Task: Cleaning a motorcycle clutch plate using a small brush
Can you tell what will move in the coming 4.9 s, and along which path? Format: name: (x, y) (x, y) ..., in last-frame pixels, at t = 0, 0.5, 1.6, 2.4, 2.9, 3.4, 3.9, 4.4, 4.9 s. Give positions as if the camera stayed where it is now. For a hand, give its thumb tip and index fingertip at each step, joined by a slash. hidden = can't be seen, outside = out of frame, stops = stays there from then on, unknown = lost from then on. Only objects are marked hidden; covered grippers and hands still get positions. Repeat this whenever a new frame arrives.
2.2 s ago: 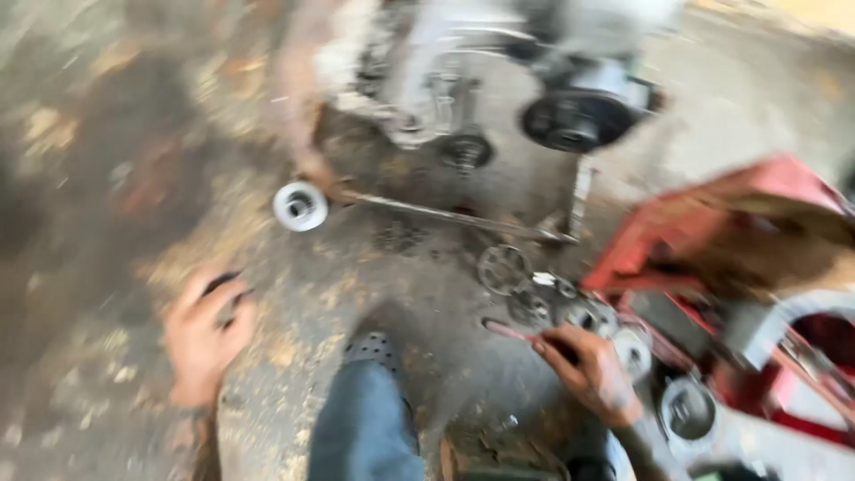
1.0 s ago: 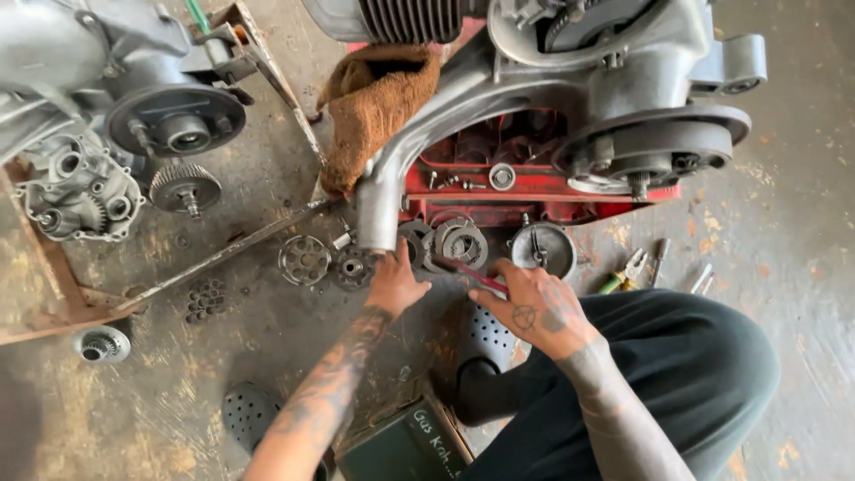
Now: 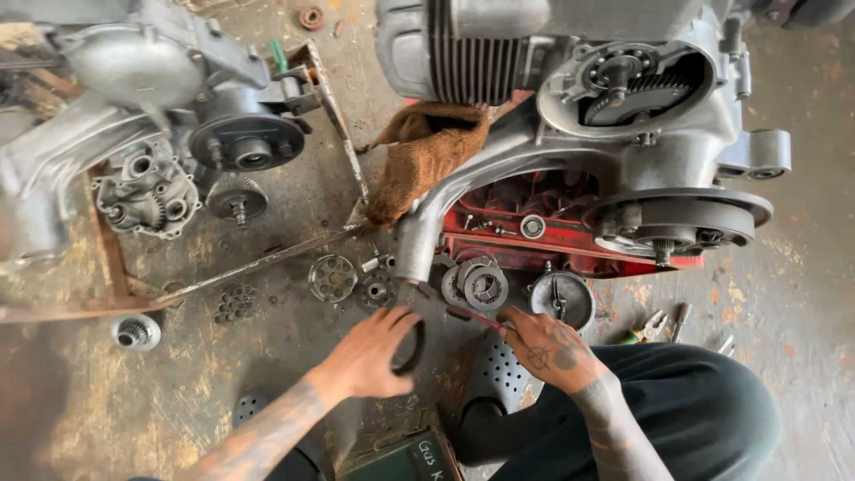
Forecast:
small red-handled brush: (481, 319) (386, 356) (338, 377) (330, 397) (325, 394) (314, 404) (317, 408) (297, 438) (311, 420)
segmented clutch friction plate with outer tabs: (407, 346) outside outside outside outside outside outside outside outside
left hand: (410, 382)/(419, 314) (200, 465)/(235, 375) outside/(298, 405) (238, 460)/(297, 407) outside/(286, 412) outside/(280, 393) outside/(267, 397) outside/(281, 400) (247, 473)/(226, 384)
right hand: (505, 332)/(503, 319) (421, 375)/(409, 354) (366, 399)/(364, 390) (364, 412)/(351, 402) (358, 420)/(352, 401) (347, 426)/(339, 409) (354, 429)/(338, 417) (325, 463)/(317, 451) (339, 449)/(336, 439)

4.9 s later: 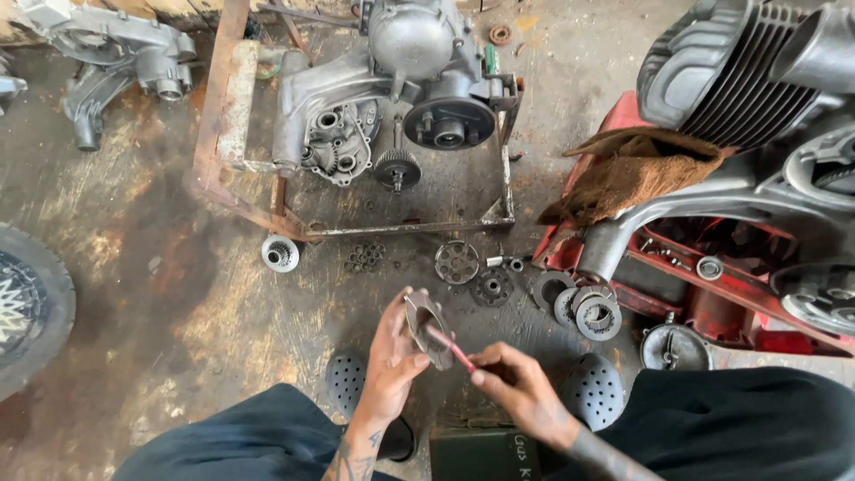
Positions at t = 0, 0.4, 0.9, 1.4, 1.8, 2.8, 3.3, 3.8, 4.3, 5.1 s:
small red-handled brush: (454, 349) (451, 348) (451, 373) (449, 382) (454, 361) (477, 343) (489, 332) (470, 351) (478, 343) (480, 340)
segmented clutch friction plate with outer tabs: (429, 329) (410, 318) (411, 333) (418, 343) (406, 344) (416, 351) (424, 358) (442, 366) (443, 369) (453, 375)
left hand: (428, 359)/(412, 289) (431, 351)/(387, 291) (393, 353)/(394, 294) (384, 341)/(416, 302) (370, 335)/(421, 304) (375, 335)/(434, 319) (387, 339)/(445, 329) (403, 344)/(457, 335) (406, 348)/(466, 340) (422, 353)/(475, 342)
right hand: (475, 380)/(472, 371) (479, 385)/(471, 375) (474, 397)/(466, 385) (476, 404)/(467, 392) (490, 377)/(484, 358) (508, 352)/(505, 334) (518, 341)/(516, 323) (504, 355)/(499, 336) (510, 348)/(508, 331) (511, 350)/(508, 331)

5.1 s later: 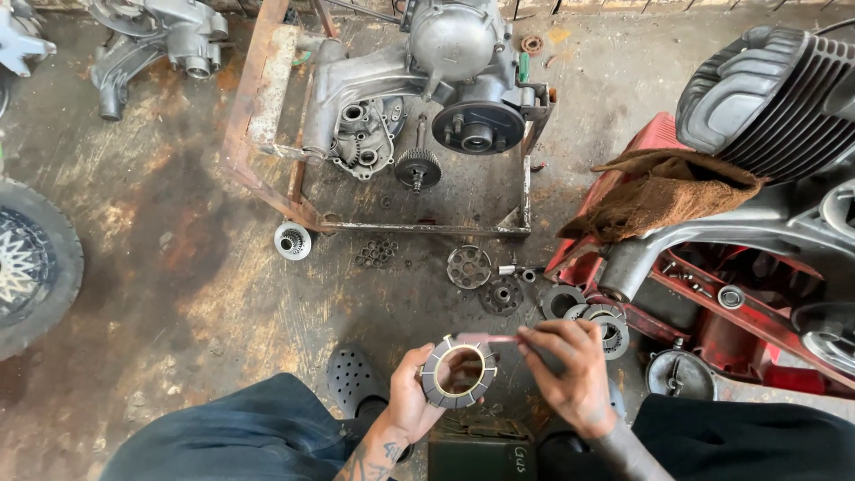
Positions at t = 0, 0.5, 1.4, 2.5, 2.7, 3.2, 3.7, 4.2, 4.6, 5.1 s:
small red-handled brush: (489, 338) (488, 338) (472, 360) (461, 377) (469, 376) (463, 391) (451, 388) (452, 388) (474, 370) (477, 362)
segmented clutch friction plate with outer tabs: (458, 370) (461, 371) (467, 372) (460, 364) (454, 359) (448, 357) (433, 354) (425, 351) stops
left hand: (429, 345)/(483, 339) (434, 349)/(481, 351) (434, 345)/(481, 334) (426, 345)/(466, 336) (417, 340)/(464, 331) (414, 336)/(458, 318) (396, 331)/(447, 317) (389, 325)/(442, 309) (387, 321)/(438, 306) (383, 325)/(434, 308)
right hand: (519, 351)/(519, 332) (517, 351)/(518, 332) (502, 368)/(500, 347) (495, 383)/(490, 358) (500, 381)/(497, 357) (494, 395)/(490, 372) (484, 389)/(478, 371) (487, 387)/(481, 369) (509, 373)/(502, 354) (510, 372)/(508, 351)

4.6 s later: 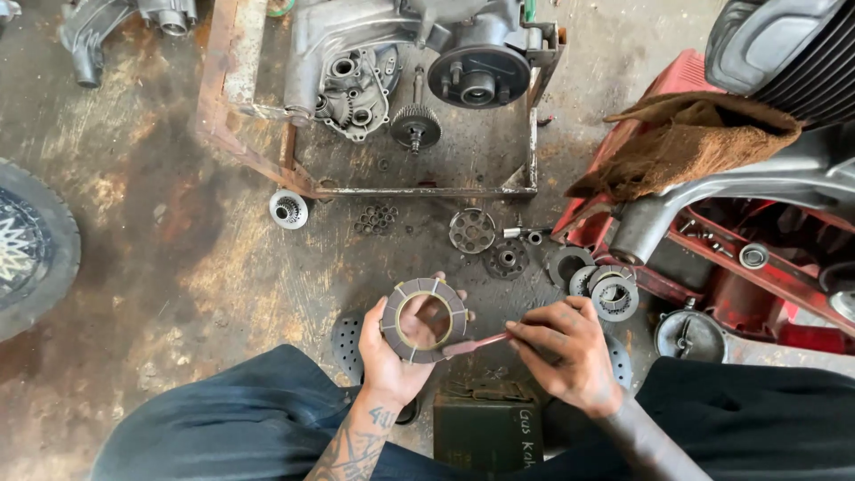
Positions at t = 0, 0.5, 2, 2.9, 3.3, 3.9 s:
small red-handled brush: (478, 343) (482, 335) (478, 341) (506, 306) (480, 335) (497, 324)
segmented clutch friction plate with outer tabs: (423, 321) (421, 324) (423, 326) (443, 344) (449, 352) (470, 368)
left hand: (386, 296)/(440, 277) (382, 301)/(435, 281) (383, 302)/(442, 284) (407, 315)/(463, 314) (414, 319)/(474, 318) (440, 332)/(497, 327)
right hand: (515, 345)/(507, 326) (516, 343)/(513, 322) (516, 345)/(510, 325) (544, 314)/(540, 297) (520, 338)/(514, 319) (535, 329)/(530, 311)

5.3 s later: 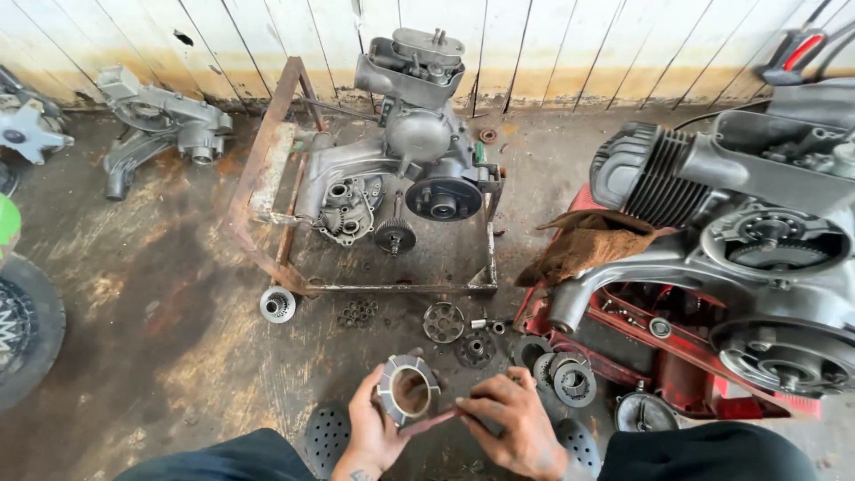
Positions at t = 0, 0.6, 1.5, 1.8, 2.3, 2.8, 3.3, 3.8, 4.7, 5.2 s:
small red-handled brush: (432, 421) (440, 404) (465, 326) (449, 265) (340, 302) (390, 297) (399, 310) (396, 309) (407, 308) (403, 307)
segmented clutch friction plate with outer tabs: (409, 390) (388, 385) (343, 382) (331, 339) (294, 276) (293, 302) (318, 298) (323, 286) stops
left hand: (381, 366)/(417, 349) (350, 360)/(393, 327) (284, 327)/(375, 300) (276, 284)/(370, 265) (276, 247)/(315, 261) (276, 305)/(309, 295) (343, 314)/(320, 286) (345, 303)/(332, 271) (337, 307)/(328, 287) (388, 340)/(392, 334)
right hand: (465, 422)/(458, 405) (479, 408)/(468, 390) (517, 337)/(515, 321) (489, 275)/(488, 260) (365, 295)/(360, 281) (399, 303)/(395, 295) (407, 317)/(404, 311) (402, 315)/(401, 309) (416, 315)/(414, 309) (411, 326)/(411, 312)

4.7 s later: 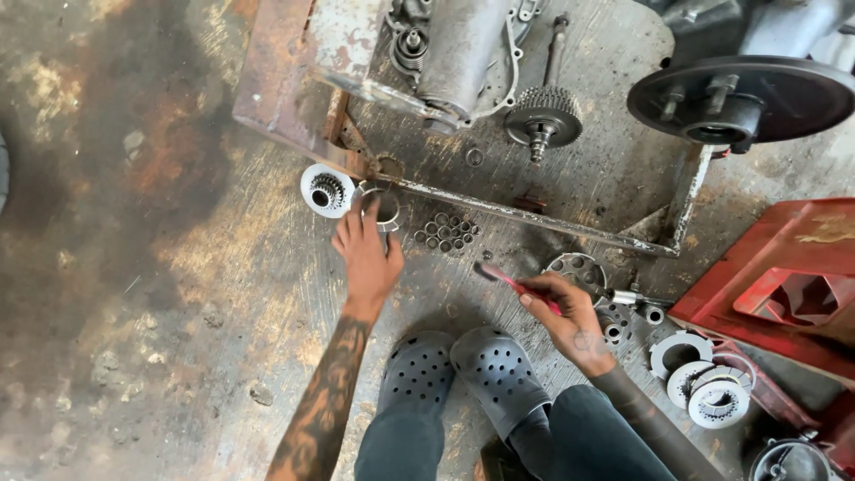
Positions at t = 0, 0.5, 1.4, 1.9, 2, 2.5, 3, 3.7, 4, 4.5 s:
small red-handled brush: (510, 282) (504, 277) (739, 394) (732, 385) (645, 403) (479, 323) (476, 297) (466, 294) (456, 311) (444, 330)
smooth steel clutch plate with inner teeth: (719, 404) (719, 404) (720, 394) (708, 395) (644, 386) (470, 318) (448, 293) (463, 286) (444, 271) (441, 284)
left hand: (391, 233)/(379, 198) (471, 319)/(472, 298) (554, 357)/(561, 339) (536, 359)/(537, 336) (526, 353)/(524, 330) (432, 288)/(473, 296) (404, 290)/(446, 273) (442, 299)/(435, 254) (430, 294)/(403, 239) (385, 282)/(418, 263)
right hand: (525, 300)/(521, 285) (513, 315)/(515, 288) (681, 385)/(727, 406) (672, 394)/(721, 398) (612, 400)/(655, 371) (449, 359)/(477, 322) (499, 321)/(488, 324) (492, 314)/(487, 311) (483, 335)/(482, 333) (477, 341)/(479, 335)

